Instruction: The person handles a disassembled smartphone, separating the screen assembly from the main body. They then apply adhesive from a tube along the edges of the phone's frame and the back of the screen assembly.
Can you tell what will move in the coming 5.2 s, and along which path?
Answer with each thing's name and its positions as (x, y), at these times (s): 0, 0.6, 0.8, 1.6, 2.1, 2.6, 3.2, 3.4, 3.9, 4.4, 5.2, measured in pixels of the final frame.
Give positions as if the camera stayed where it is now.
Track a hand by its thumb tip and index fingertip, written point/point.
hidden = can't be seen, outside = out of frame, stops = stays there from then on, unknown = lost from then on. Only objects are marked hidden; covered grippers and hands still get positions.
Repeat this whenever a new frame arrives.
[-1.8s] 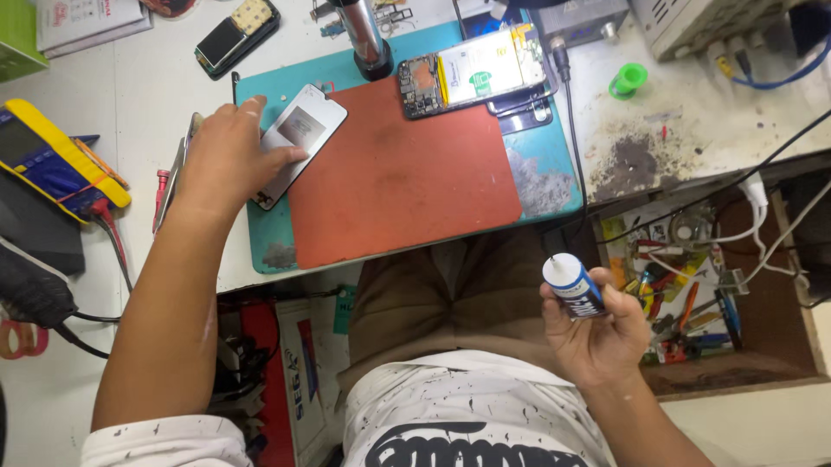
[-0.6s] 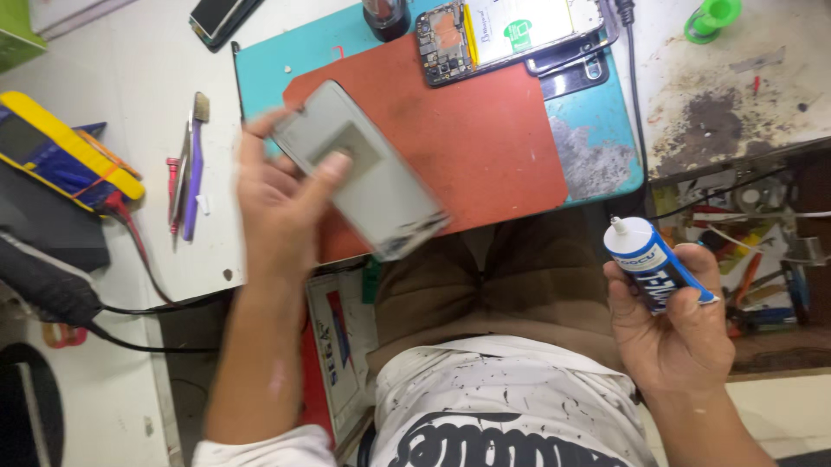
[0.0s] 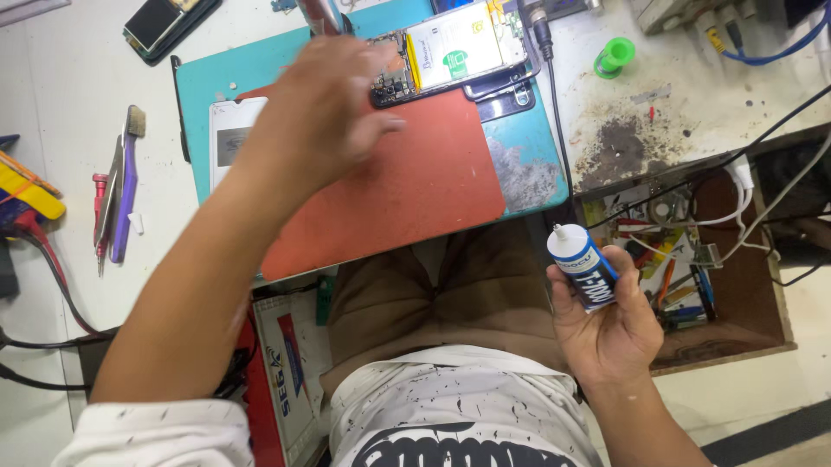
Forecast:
phone body frame with battery: (444, 54) (444, 59) (399, 133) (343, 284) (339, 296) (350, 307) (336, 306) (373, 239) (399, 172) (348, 272) (361, 284)
blue and white adhesive tube: (584, 269) (591, 276) (599, 268) (545, 257) (456, 246) (448, 248) (568, 229) (580, 227) (581, 223) (531, 234) (495, 235)
left hand: (390, 127)/(373, 51) (427, 112)/outside (377, 203)/(382, 124) (306, 318)/(402, 284) (296, 328)/(391, 299) (307, 342)/(392, 311) (305, 351)/(384, 293) (388, 333)/(352, 215) (406, 227)/(374, 135) (309, 264)/(386, 275) (320, 292)/(394, 286)
right hand: (638, 274)/(609, 254) (633, 281)/(619, 264) (639, 274)/(624, 263) (544, 281)/(561, 250) (445, 270)/(472, 240) (440, 269)/(466, 240) (605, 239)/(595, 223) (613, 229)/(594, 208) (625, 226)/(604, 202) (519, 255)/(548, 226) (484, 257)/(511, 222)

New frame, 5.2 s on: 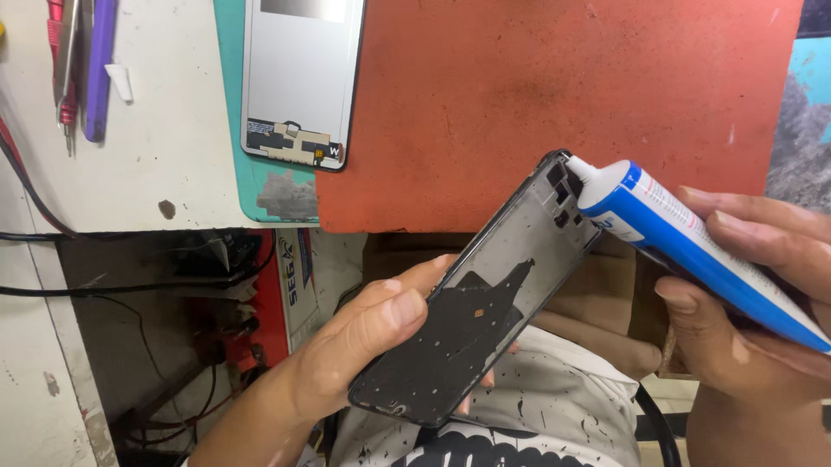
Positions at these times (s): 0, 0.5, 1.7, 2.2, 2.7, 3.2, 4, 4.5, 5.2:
blue and white adhesive tube: (695, 250) (693, 237) (693, 230) (691, 231) (689, 231) (690, 233) (692, 250) (690, 263) (698, 277)
left hand: (415, 290)/(499, 274) (412, 310)/(501, 266) (436, 315)/(503, 269) (438, 316)/(500, 268) (439, 318)/(502, 272) (441, 322)/(507, 265) (446, 329)/(507, 272) stops
right hand: (663, 278)/(733, 237) (678, 275)/(736, 239) (686, 272)/(735, 248) (690, 273)/(731, 248) (690, 278)/(737, 255) (691, 270)/(741, 247) (693, 276)/(750, 253) (685, 281)/(743, 257) (695, 287)/(750, 270)

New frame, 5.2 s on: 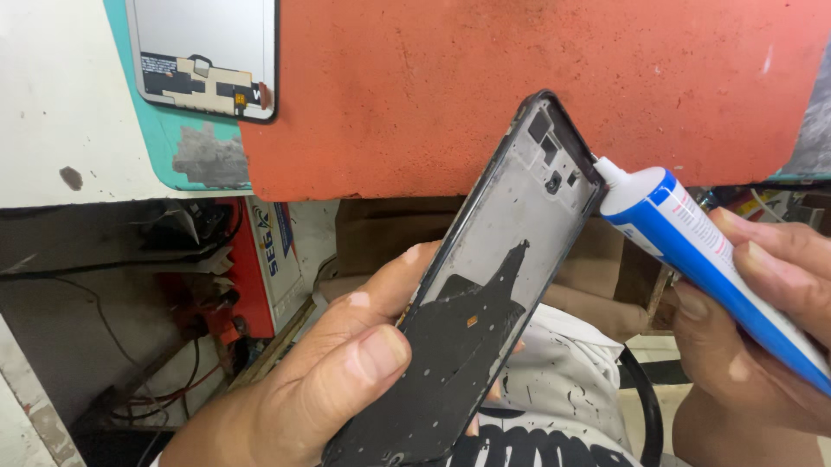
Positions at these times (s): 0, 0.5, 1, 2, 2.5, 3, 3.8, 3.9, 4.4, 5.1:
phone body frame with battery: (471, 288) (469, 290) (476, 294) (531, 285) (539, 283) (542, 283) (531, 278) (531, 279) (531, 283) (520, 279)
blue and white adhesive tube: (704, 267) (704, 280) (705, 290) (672, 272) (664, 289) (664, 308) (665, 332) (665, 336) (673, 359) (680, 378)
left hand: (407, 328)/(479, 258) (416, 325)/(490, 262) (410, 357)/(492, 263) (548, 428)/(566, 249) (545, 415)/(554, 276) (556, 412)/(563, 272) (549, 414)/(550, 286) (550, 413)/(549, 284) (553, 423)/(553, 246) (550, 426)/(557, 241)
right hand: (699, 278)/(763, 261) (696, 289)/(764, 273) (696, 300)/(761, 283) (659, 293)/(717, 281) (656, 314)/(716, 298) (655, 327)/(718, 323) (648, 343)/(714, 336) (648, 344)/(715, 334) (657, 361)/(720, 356) (658, 379)/(716, 369)

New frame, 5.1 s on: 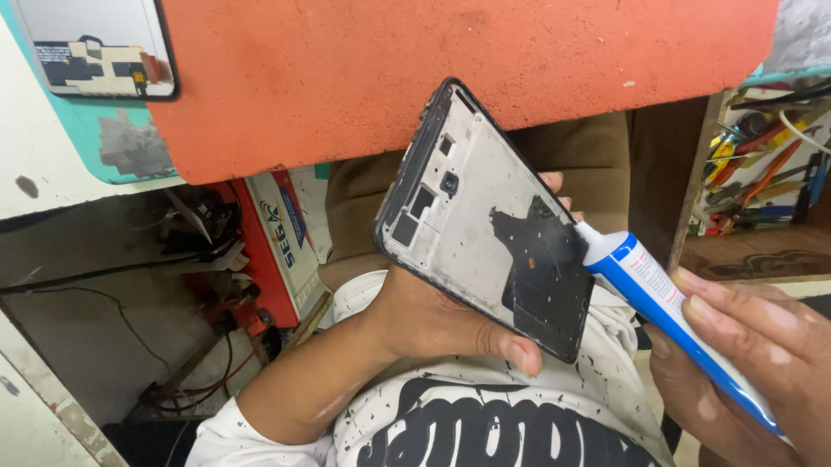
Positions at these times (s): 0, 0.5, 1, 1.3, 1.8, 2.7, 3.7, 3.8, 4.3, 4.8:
phone body frame with battery: (493, 230) (491, 233) (479, 237) (432, 297) (355, 210) (377, 205) (384, 215) (386, 218) (379, 199) (384, 221)
blue and white adhesive tube: (671, 318) (673, 336) (672, 332) (786, 303) (803, 221) (613, 182) (592, 195) (594, 196) (599, 190) (605, 181)
left hand: (529, 367)/(532, 191) (527, 367)/(527, 185) (516, 363)/(522, 188) (519, 446)/(490, 201) (479, 253)/(321, 122) (329, 133)/(422, 79) (338, 162)/(420, 90) (341, 162)/(419, 99) (379, 185)/(376, 129) (346, 166)/(427, 92)
right hand: (651, 322)/(704, 303) (665, 355)/(695, 315) (678, 366)/(699, 313) (812, 349)/(782, 319) (778, 244)/(749, 224) (630, 204)/(646, 172) (601, 199)/(638, 168) (599, 200)/(638, 167) (597, 195)/(648, 160) (595, 190)/(649, 158)

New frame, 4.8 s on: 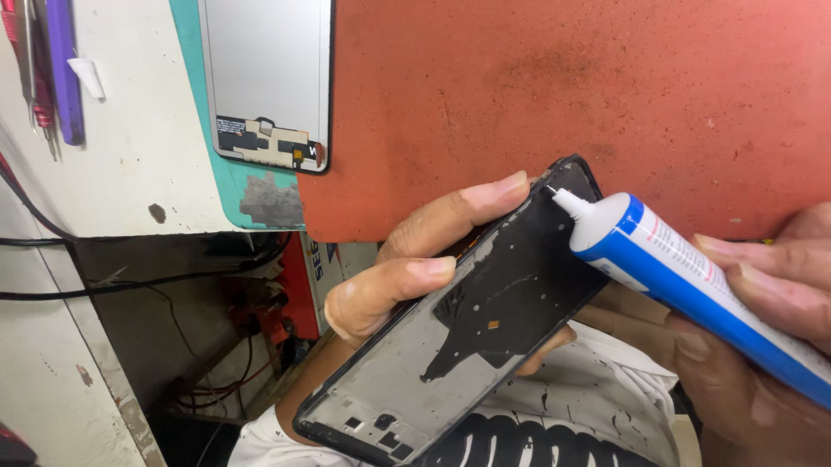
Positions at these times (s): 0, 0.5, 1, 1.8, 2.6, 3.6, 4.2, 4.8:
blue and white adhesive tube: (691, 291) (698, 279) (704, 270) (717, 269) (716, 286) (733, 305) (735, 311) (747, 319)
left hand: (434, 268)/(514, 186) (437, 265)/(509, 190) (434, 269)/(501, 194) (432, 270)/(505, 191) (555, 350)/(453, 258) (481, 303)/(461, 232) (534, 337)/(445, 253) (549, 343)/(456, 254)
right hand: (678, 297)/(745, 277) (686, 305)/(744, 286) (700, 306)/(754, 287) (718, 305)/(772, 285) (716, 325)/(788, 303) (727, 339)/(795, 320) (733, 340)/(796, 317) (741, 351)/(802, 323)

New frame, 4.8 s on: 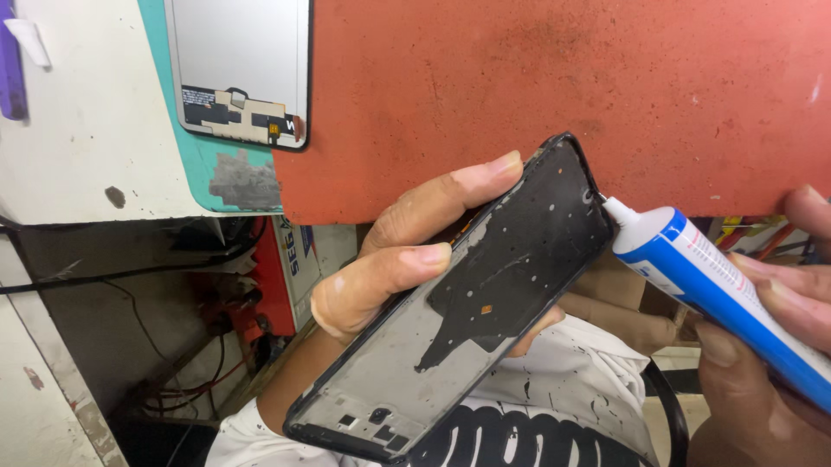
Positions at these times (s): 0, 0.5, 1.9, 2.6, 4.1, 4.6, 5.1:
phone body frame with battery: (456, 304) (452, 307) (442, 276) (494, 280) (495, 291) stops
blue and white adhesive tube: (718, 304) hidden (806, 314) (785, 326) (716, 280) (723, 276) (722, 276)
left hand: (539, 328)/(450, 234) (554, 336)/(445, 241) outside/(399, 216) (388, 334)/(515, 285) (400, 355)/(507, 298) (404, 358)/(510, 297) (417, 364)/(510, 298)

